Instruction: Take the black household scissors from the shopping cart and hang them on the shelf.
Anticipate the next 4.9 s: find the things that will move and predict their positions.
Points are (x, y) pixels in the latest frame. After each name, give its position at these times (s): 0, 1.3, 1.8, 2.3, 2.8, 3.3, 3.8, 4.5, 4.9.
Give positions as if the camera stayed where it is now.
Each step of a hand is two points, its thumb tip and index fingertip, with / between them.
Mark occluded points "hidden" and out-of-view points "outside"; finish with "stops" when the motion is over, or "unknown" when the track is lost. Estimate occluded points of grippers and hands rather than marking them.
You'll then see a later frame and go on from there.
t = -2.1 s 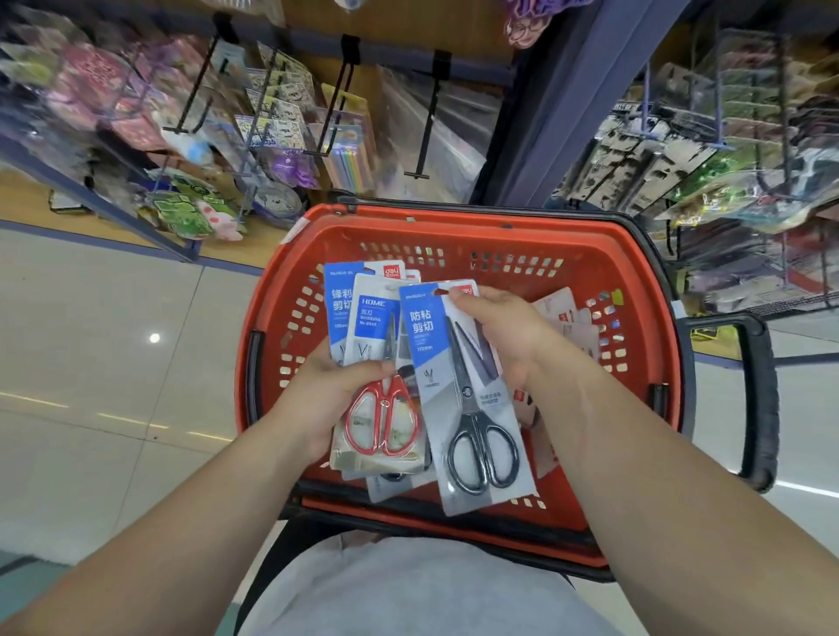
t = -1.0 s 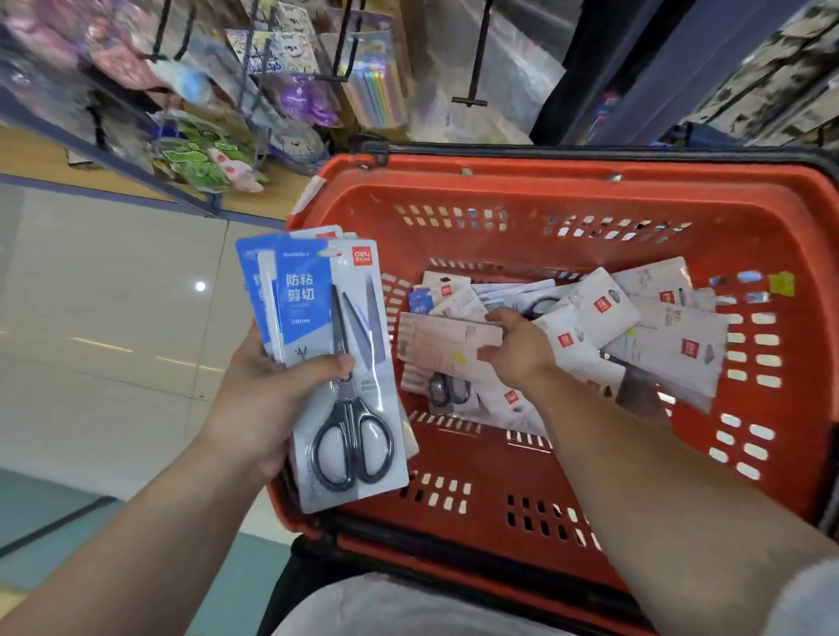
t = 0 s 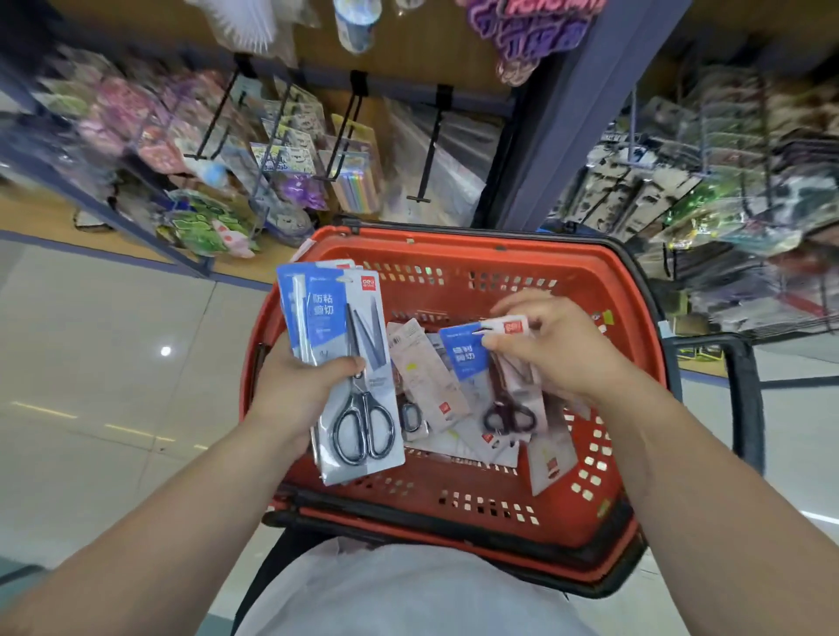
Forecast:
black scissors pack: (345, 374) (336, 327) (385, 423) (361, 421) (420, 425) (419, 386) (186, 279) outside outside
black scissors pack: (496, 378) (379, 385) (323, 378) (288, 386) (334, 384) (302, 350) (64, 215) outside outside
black scissors pack: (427, 376) (427, 376) (426, 373) (412, 382) (471, 339) (476, 319) (357, 277) outside hidden
left hand: (363, 369)/(351, 336) (377, 367)/(375, 342) (325, 373)/(334, 344) (286, 376)/(292, 353) (330, 365)/(341, 346) (299, 332)/(321, 302) (6, 168)/(92, 161) outside unknown
right hand: (480, 337)/(487, 338) (389, 292)/(390, 295) (429, 351)/(437, 353) (422, 381)/(427, 365) (512, 341)/(472, 343) (486, 304)/(496, 353) (354, 190)/(360, 244) unknown

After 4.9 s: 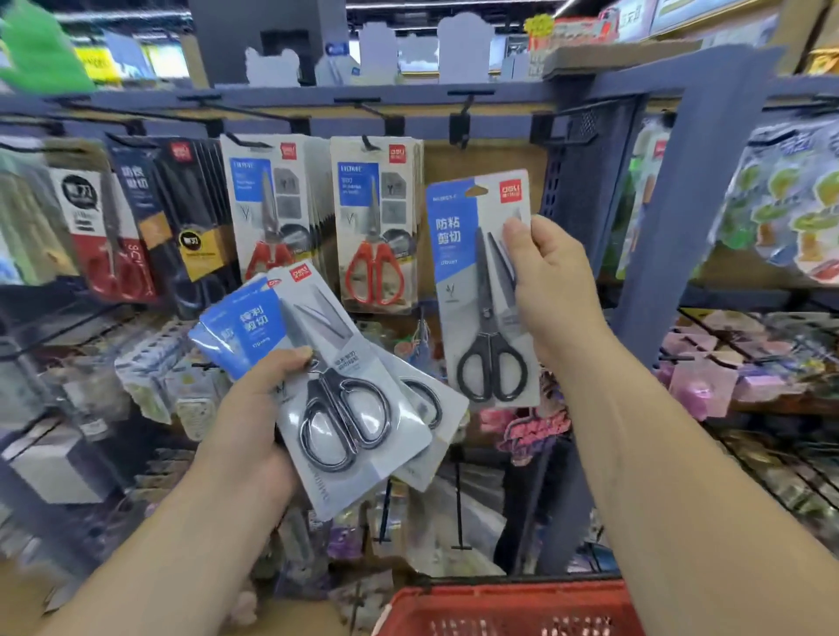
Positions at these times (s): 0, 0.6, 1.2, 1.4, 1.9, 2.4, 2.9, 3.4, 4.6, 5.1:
black scissors pack: (430, 409) (407, 363) (411, 388) (414, 395) (342, 493) (330, 488) (235, 406) (257, 389) (303, 302) (309, 297)
black scissors pack: (330, 387) (318, 338) (325, 366) (328, 370) (349, 382) (359, 383) (271, 360) (311, 340) (450, 232) (425, 215)
black scissors pack: (484, 291) (467, 241) (459, 222) (454, 208) (454, 208) (454, 208) (454, 208) (454, 208) hidden hidden
left hand: (321, 351)/(331, 334) (310, 313)/(315, 299) (312, 344)/(318, 320) (318, 348)/(318, 326) (350, 369)/(351, 342) (314, 364)/(351, 359) (262, 369)/(299, 367) (288, 365)/(303, 355) (316, 282)/(330, 263) (317, 278)/(334, 258)
right hand: (509, 222)/(514, 262) (499, 177)/(501, 213) (489, 178)/(481, 198) (451, 216)/(464, 215) (364, 424)/(378, 391) (367, 429)/(381, 397) (299, 391)/(322, 380) (335, 376)/(359, 371) (464, 261)/(468, 286) (433, 283)/(446, 283)

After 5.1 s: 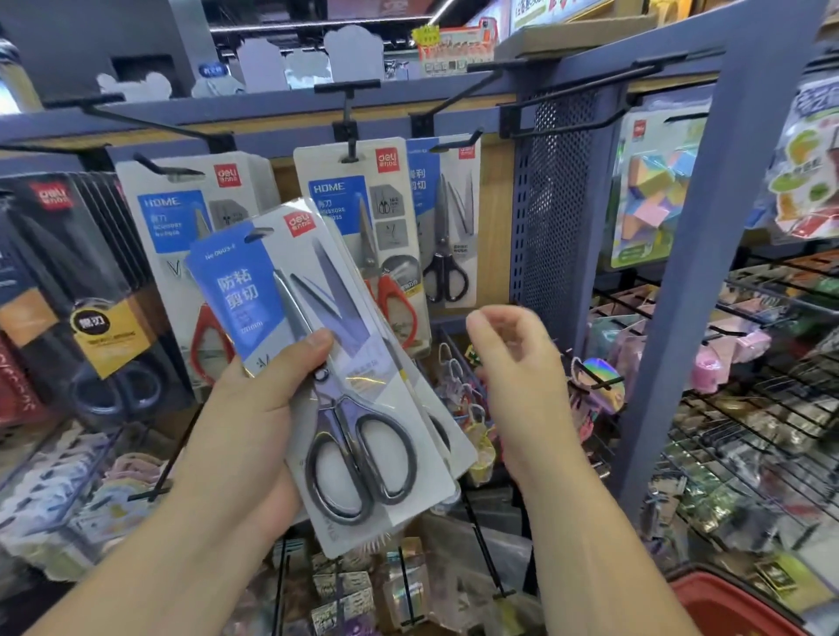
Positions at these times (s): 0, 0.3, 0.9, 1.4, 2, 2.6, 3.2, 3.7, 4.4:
black scissors pack: (323, 374) (354, 389) (449, 363) (476, 351) (495, 269) (455, 242) (427, 236) stops
red scissors pack: hidden hidden (362, 390) (374, 404) (339, 381) (331, 385) (358, 392) (415, 346) (371, 260)
black scissors pack: hidden hidden hidden hidden hidden hidden hidden (329, 390) (235, 377)
left hand: (325, 342)/(335, 308) (362, 353)/(369, 318) (415, 383)/(412, 341) (390, 358)/(385, 339) (322, 331)/(314, 308) (330, 334)/(317, 305) (354, 344)/(358, 323) (384, 377)/(366, 332) (261, 359)/(239, 324)
right hand: (466, 314)/(474, 310) (379, 476)/(416, 375) (498, 412)/(467, 425) (510, 411)/(480, 413) (535, 319)/(516, 332) (472, 280)/(474, 313) (384, 440)/(416, 379) (439, 378)/(453, 375) (411, 317)/(422, 311)

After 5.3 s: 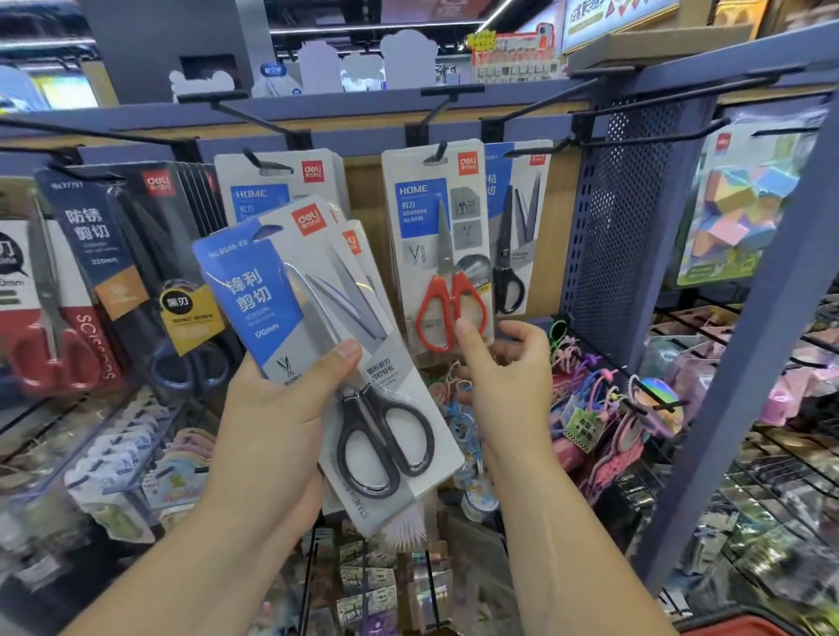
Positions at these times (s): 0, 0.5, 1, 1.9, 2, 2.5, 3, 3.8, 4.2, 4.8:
black scissors pack: (334, 365) (395, 370) (516, 362) (583, 263) (577, 260) (574, 267) (526, 248) (537, 174) stops
black scissors pack: hidden hidden (446, 395) (446, 368) (443, 364) (418, 345) (416, 350) (545, 348) (612, 316) (575, 276)
black scissors pack: hidden hidden hidden hidden hidden hidden hidden (384, 251) (368, 229) (359, 226)
left hand: (350, 349)/(340, 306) (410, 357)/(403, 315) (481, 381)/(464, 340) (436, 364)/(427, 320) (433, 365)/(423, 320) (417, 349)/(402, 296) (412, 355)/(402, 301) (460, 380)/(457, 337) (428, 361)/(425, 319) (408, 364)/(410, 320)
right hand: (464, 314)/(493, 322) (423, 436)/(463, 378) (530, 425)/(540, 407) (611, 326)/(615, 319) (606, 323)/(610, 316) (602, 331)/(610, 325) (542, 300)/(552, 305) (501, 409)/(519, 376) (553, 390)/(589, 364) (560, 343)/(574, 318)

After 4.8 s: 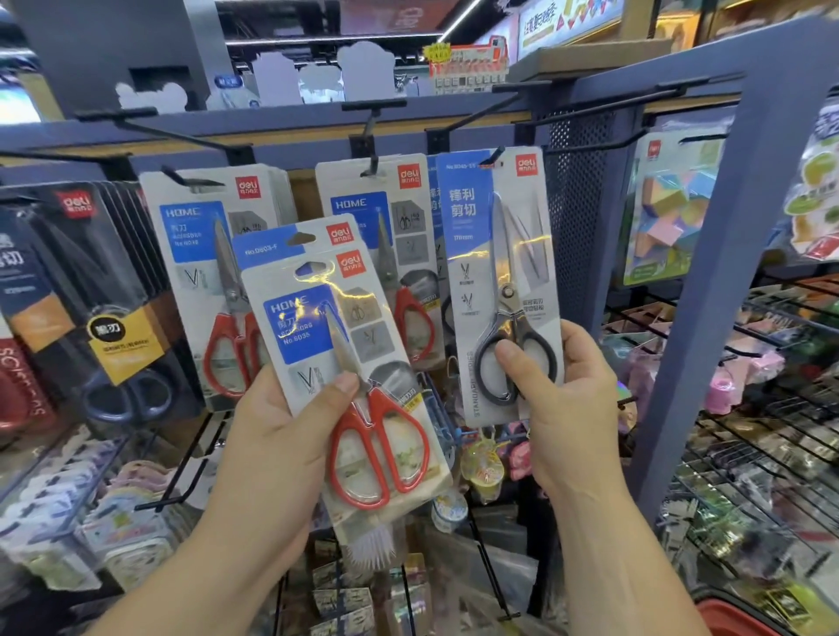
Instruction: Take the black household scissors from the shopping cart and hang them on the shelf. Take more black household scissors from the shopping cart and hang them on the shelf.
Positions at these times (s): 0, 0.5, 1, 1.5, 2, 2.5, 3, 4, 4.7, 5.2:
black scissors pack: (499, 286) (473, 257) (444, 217) (444, 217) (444, 217) (444, 217) (444, 217) (444, 217) hidden hidden
red scissors pack: (351, 387) (339, 389) (357, 390) (478, 369) (401, 277) (385, 280) (383, 280) (380, 280) (378, 266) (374, 268)
black scissors pack: (291, 243) (276, 238) (291, 248) (361, 359) (231, 350) (217, 331) (345, 309) (519, 266) (468, 248) (464, 261)
left hand: (350, 381)/(352, 336) (338, 380)/(339, 331) (363, 390)/(356, 349) (364, 396)/(389, 367) (227, 374)/(254, 346) (219, 370)/(246, 338) (352, 330)/(379, 307) (373, 331)/(382, 327) (369, 325)/(373, 338) (347, 430)/(331, 426)
right hand: (504, 350)/(518, 324) (469, 305)/(487, 299) (355, 463)/(392, 399) (457, 421)/(472, 386) (419, 324)/(422, 317) (406, 314)/(417, 336) (418, 335)/(412, 317) (525, 302)/(529, 283) (481, 266)/(490, 295) (542, 464)/(550, 480)

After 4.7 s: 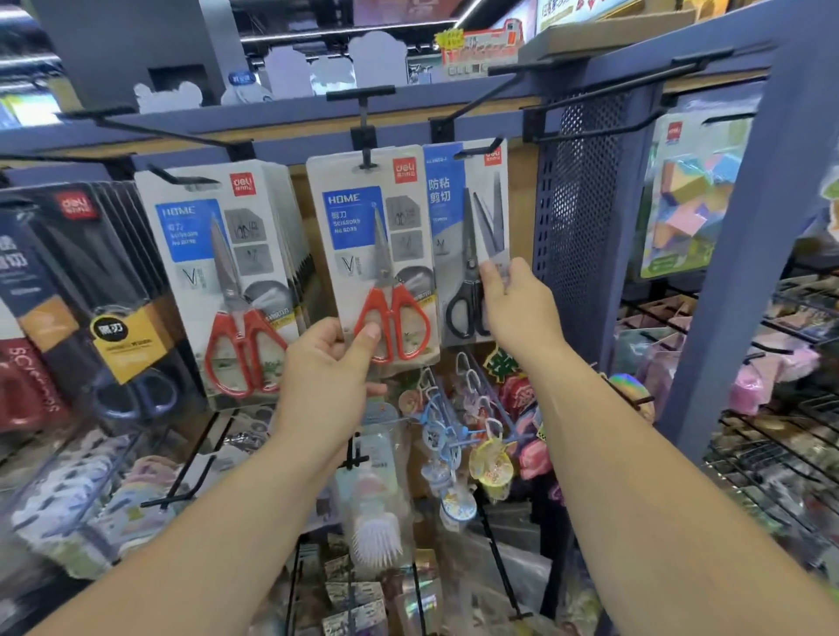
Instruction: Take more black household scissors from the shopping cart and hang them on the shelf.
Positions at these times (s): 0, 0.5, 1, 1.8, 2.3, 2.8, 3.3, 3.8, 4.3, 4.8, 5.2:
left hand: (370, 323)/(375, 336) (347, 430)/(331, 426) outside outside outside outside outside outside outside outside outside
right hand: (488, 260)/(498, 290) (550, 467)/(558, 483) outside outside outside outside outside outside outside outside outside

